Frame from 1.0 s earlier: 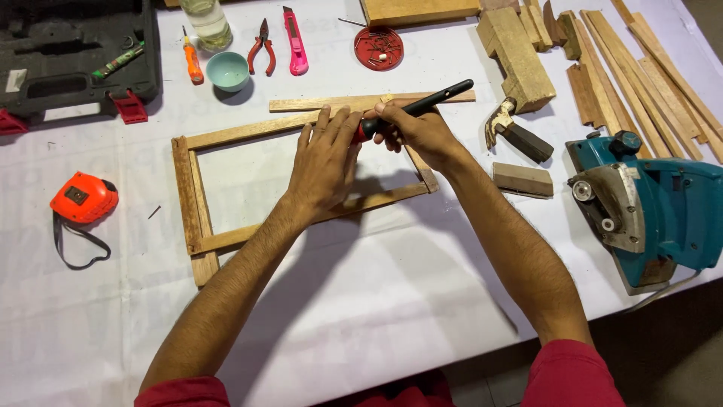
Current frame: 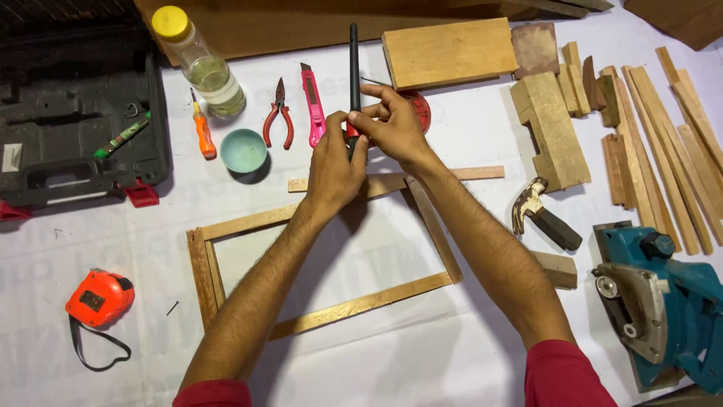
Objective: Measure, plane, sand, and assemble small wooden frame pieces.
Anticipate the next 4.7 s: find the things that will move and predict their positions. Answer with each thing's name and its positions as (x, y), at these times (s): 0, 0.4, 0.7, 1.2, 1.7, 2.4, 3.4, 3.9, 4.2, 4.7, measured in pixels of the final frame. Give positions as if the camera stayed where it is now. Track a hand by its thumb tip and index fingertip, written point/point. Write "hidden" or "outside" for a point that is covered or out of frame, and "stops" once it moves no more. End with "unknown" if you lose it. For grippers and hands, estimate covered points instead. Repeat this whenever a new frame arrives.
black brush with red collar: (355, 90) (351, 106) (353, 121) stops
rectangular wooden frame: (322, 258) (322, 258) (322, 258) (314, 255) (312, 258) (312, 257) (307, 261) (308, 260) (312, 260) (337, 284)
left hand: (363, 137)/(347, 114) (354, 145)/(346, 116) (358, 147)/(351, 121) (382, 183)/(374, 171) (383, 190)/(376, 185) (394, 193)/(389, 181) (393, 192)/(389, 181) (397, 192)/(392, 180) (398, 192)/(392, 179) (368, 187)/(359, 161)
right hand: (353, 115)/(363, 89) (352, 125)/(354, 100) (367, 127)/(372, 110) (431, 181)/(422, 160) (427, 182)/(420, 170) (421, 207)/(431, 181) (409, 216)/(422, 189) (409, 216)/(424, 189) (415, 204)/(430, 181) (398, 190)/(409, 153)

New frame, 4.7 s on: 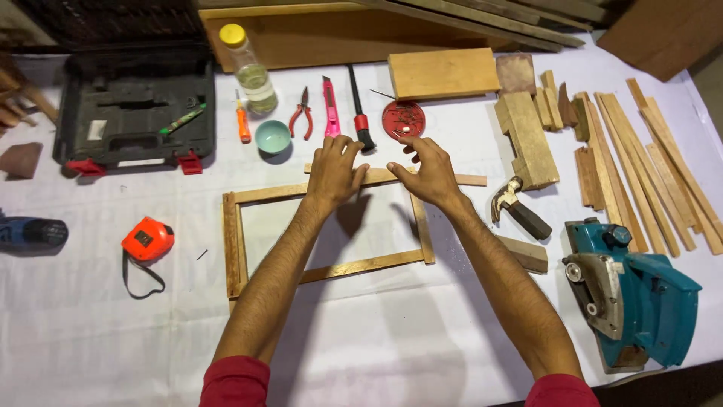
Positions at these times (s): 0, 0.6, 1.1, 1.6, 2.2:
blue cordless drill: (28, 233) (28, 233) (28, 233) (27, 258) (41, 255)
left hand: (366, 166)/(360, 144) (182, 201)/(154, 177) outside outside outside
right hand: (389, 166)/(399, 139) (258, 214)/(263, 187) (66, 230)/(75, 199) outside (10, 280)/(6, 240)

